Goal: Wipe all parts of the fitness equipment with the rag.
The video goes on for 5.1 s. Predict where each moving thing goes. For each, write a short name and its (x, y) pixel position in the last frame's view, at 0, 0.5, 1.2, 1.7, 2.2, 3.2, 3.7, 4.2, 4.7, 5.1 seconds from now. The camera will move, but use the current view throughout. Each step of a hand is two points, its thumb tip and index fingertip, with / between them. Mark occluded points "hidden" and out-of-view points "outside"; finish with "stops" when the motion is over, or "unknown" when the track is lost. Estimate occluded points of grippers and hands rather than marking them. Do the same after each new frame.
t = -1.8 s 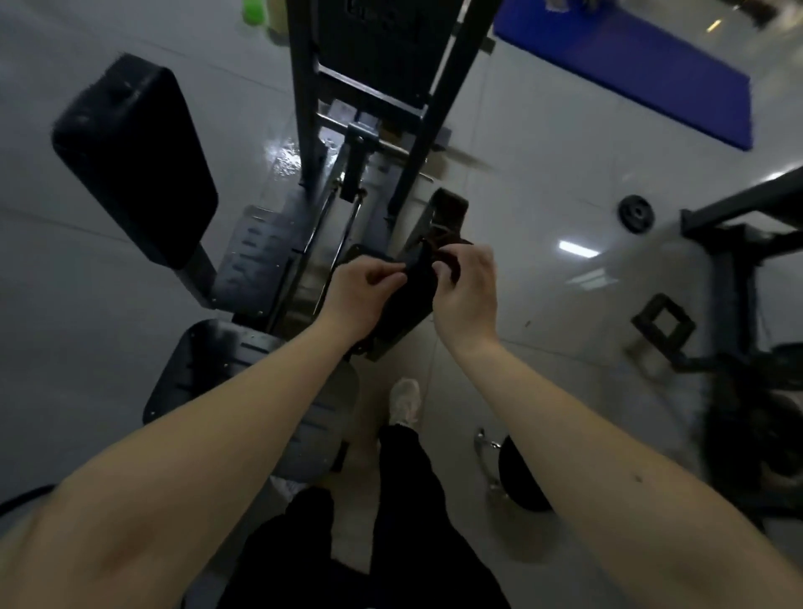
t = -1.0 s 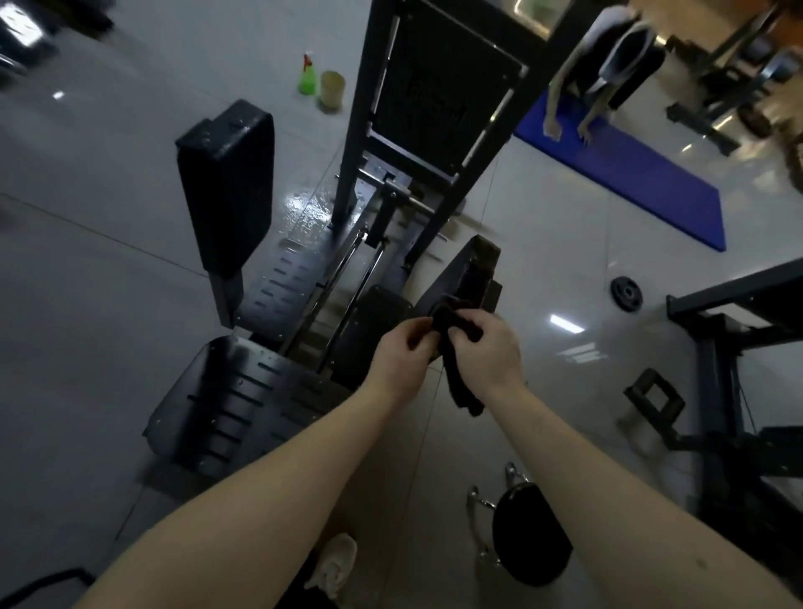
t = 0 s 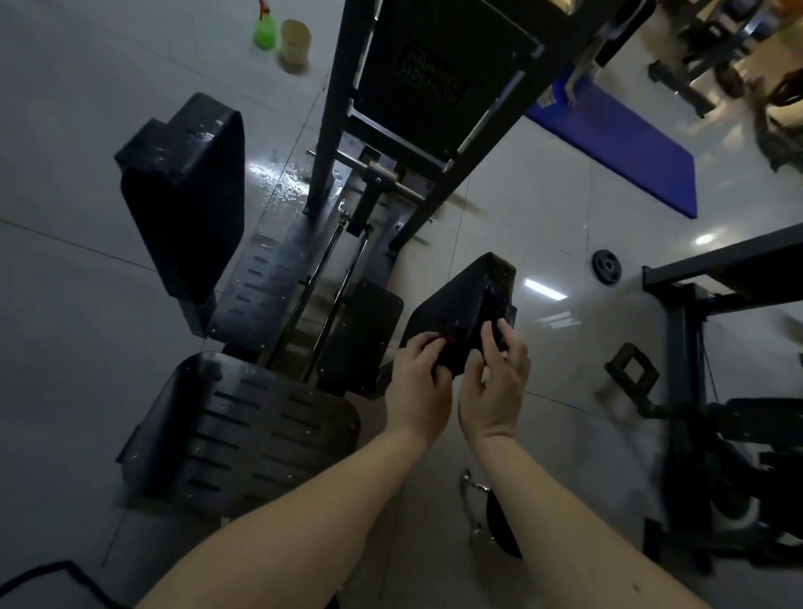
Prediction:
dark brown rag: (442, 345) (449, 329) (464, 318) (453, 318) (424, 332) (441, 282) (451, 268) (433, 288) (468, 258) (413, 310)
left hand: (441, 362)/(448, 339) (447, 340)/(456, 318) (465, 318)/(471, 311) (456, 322)/(461, 310) (422, 336)/(427, 329) (441, 294)/(447, 285) (455, 274)/(460, 269) (430, 295)/(435, 291) (458, 271)/(470, 258) (400, 323)/(418, 304)

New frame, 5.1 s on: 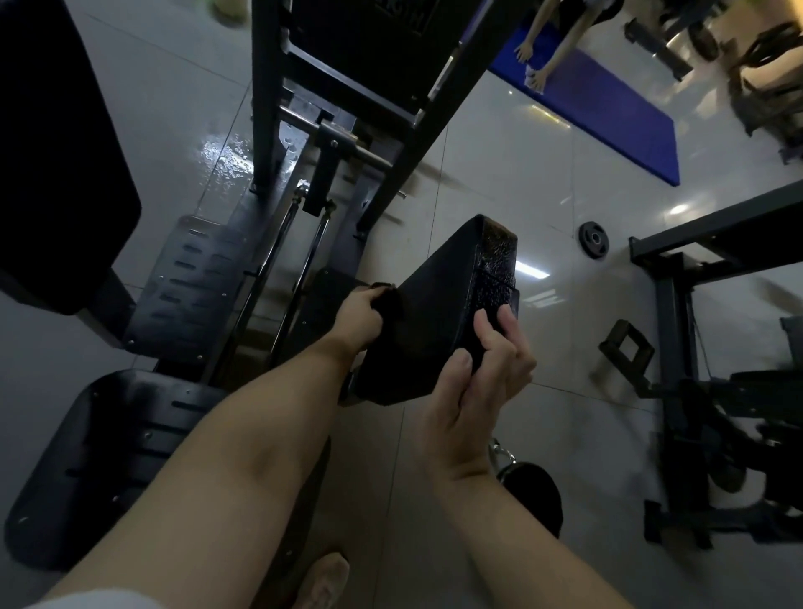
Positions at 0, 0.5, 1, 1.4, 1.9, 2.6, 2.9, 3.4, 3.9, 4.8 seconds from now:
dark brown rag: (383, 301) (379, 391) (372, 405) (400, 416) (456, 378) outside (2, 342) (141, 308) (88, 284) outside
left hand: (366, 319)/(388, 293) (378, 396)/(389, 362) (375, 416)/(367, 377) (384, 400)/(379, 387) (466, 414)/(459, 349) outside outside outside outside outside
right hand: (469, 352)/(472, 321) (468, 351)/(473, 320) (468, 352)/(473, 322) (469, 354)/(473, 324) (514, 368)/(491, 342) (35, 352)/(25, 334) (16, 280)/(12, 266) (143, 260)/(141, 243) (99, 228)/(106, 219) outside

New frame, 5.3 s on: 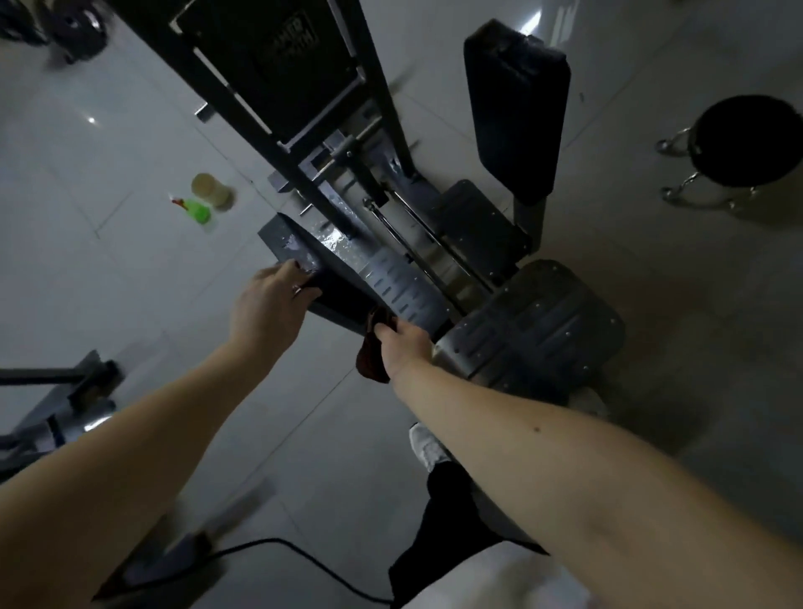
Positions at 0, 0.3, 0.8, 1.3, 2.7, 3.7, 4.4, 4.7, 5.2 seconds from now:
dark brown rag: (373, 350) (344, 322) (365, 286) (342, 290) (380, 311) (354, 277) (256, 225) (292, 264) (257, 232)
right hand: (381, 325)/(380, 324) (345, 312)/(347, 303) (344, 285)/(351, 266) (335, 298)/(337, 267) (359, 325)/(377, 298) (350, 276)/(345, 270) (249, 221)/(251, 214) (295, 267)/(291, 264) (256, 232)/(253, 228)

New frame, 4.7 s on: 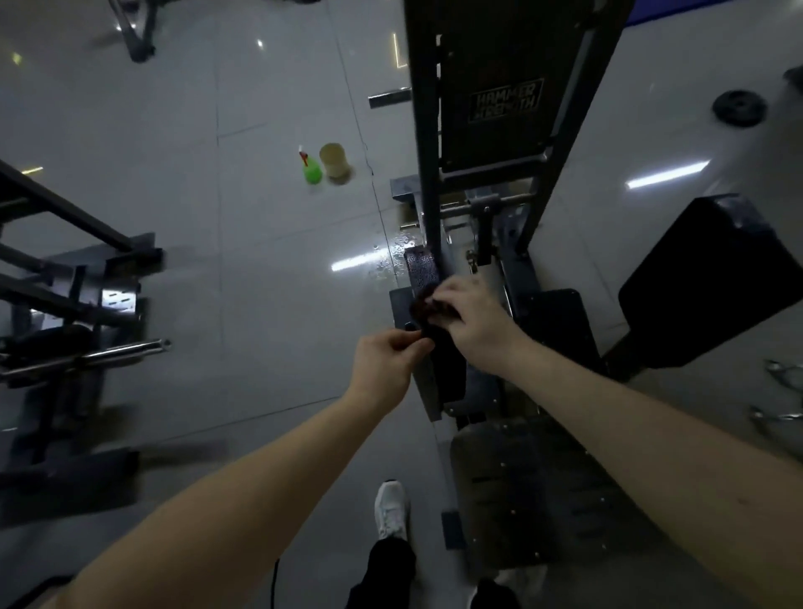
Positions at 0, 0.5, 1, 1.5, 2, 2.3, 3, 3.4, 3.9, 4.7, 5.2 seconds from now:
dark brown rag: (430, 309) (406, 255) (460, 331) (455, 378) (470, 361) (464, 379) (470, 388) (467, 354) (453, 262) (442, 241) (448, 320)
left hand: (428, 341)/(424, 336) (428, 339)/(422, 330) (422, 322)/(418, 311) (441, 338)/(429, 300) (446, 343)/(432, 302) (446, 338)/(433, 299) (453, 343)/(437, 288) (445, 347)/(432, 298) stops
right hand: (434, 315)/(429, 307) (407, 256)/(404, 248) (459, 348)/(463, 324) (458, 399)/(472, 361) (469, 351)/(474, 329) (468, 365)/(469, 352) (476, 373)/(466, 363) (473, 339)/(465, 324) (459, 284)/(450, 272) (447, 258)/(441, 249) (451, 319)/(447, 322)

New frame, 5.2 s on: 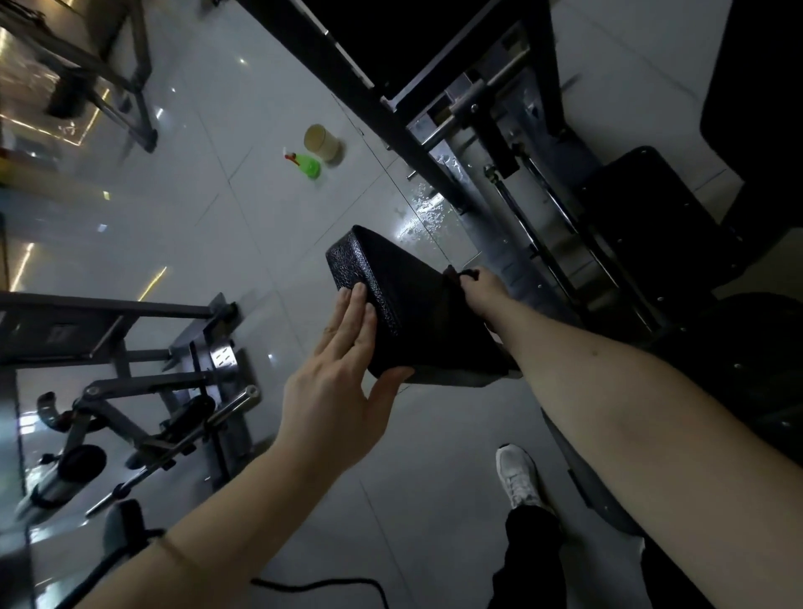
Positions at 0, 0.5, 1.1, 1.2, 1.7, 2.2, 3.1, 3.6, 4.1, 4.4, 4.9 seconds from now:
dark brown rag: (462, 283) (506, 386) (414, 247) (402, 233) (414, 244) (333, 254) (464, 528) outside outside hidden hidden
left hand: (401, 360)/(365, 303) (399, 361)/(364, 311) (399, 359)/(366, 308) (400, 365)/(366, 312) (399, 362)/(370, 309) (402, 370)/(362, 313) (435, 497)/(446, 455) (615, 601)/(617, 572) outside unknown
right hand: (464, 280)/(464, 284) (518, 349)/(514, 357) (397, 237)/(403, 247) (391, 233)/(389, 235) (396, 247)/(398, 253) (343, 258)/(327, 256) (475, 565)/(458, 521) outside unknown

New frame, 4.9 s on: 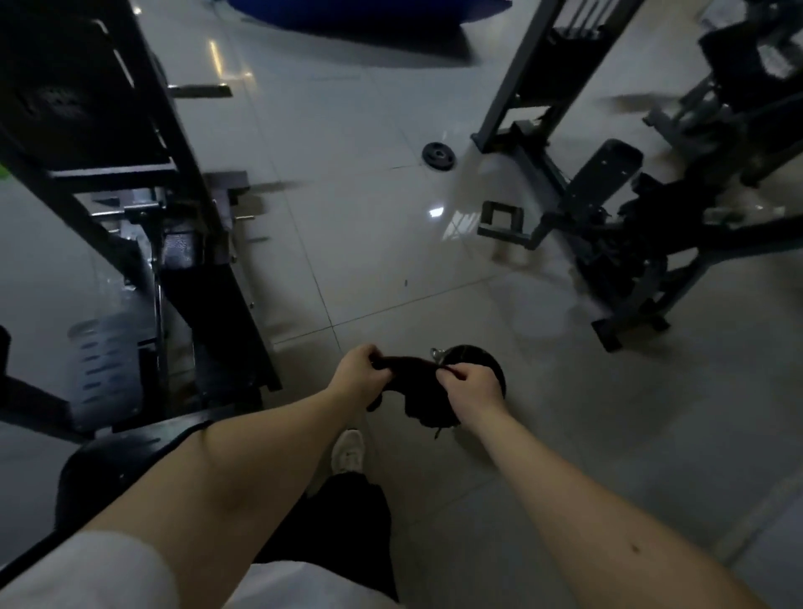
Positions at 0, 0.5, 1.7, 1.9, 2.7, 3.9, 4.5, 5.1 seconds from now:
dark brown rag: (418, 388) (364, 269) (248, 259) (253, 266) (272, 302) (282, 370) (281, 392) (256, 417)
left hand: (388, 373)/(382, 368) (352, 268)/(347, 272) (248, 293)/(234, 298) (247, 299)/(230, 301) (266, 334)/(255, 331) (267, 373)/(256, 362) (276, 426)/(265, 427) (275, 460)/(264, 466)
right hand: (441, 372)/(437, 380) (369, 255)/(369, 263) (259, 253)/(244, 242) (251, 258)/(248, 247) (271, 297)/(266, 289) (286, 365)/(280, 359) (282, 393)/(272, 382) (263, 422)/(256, 426)

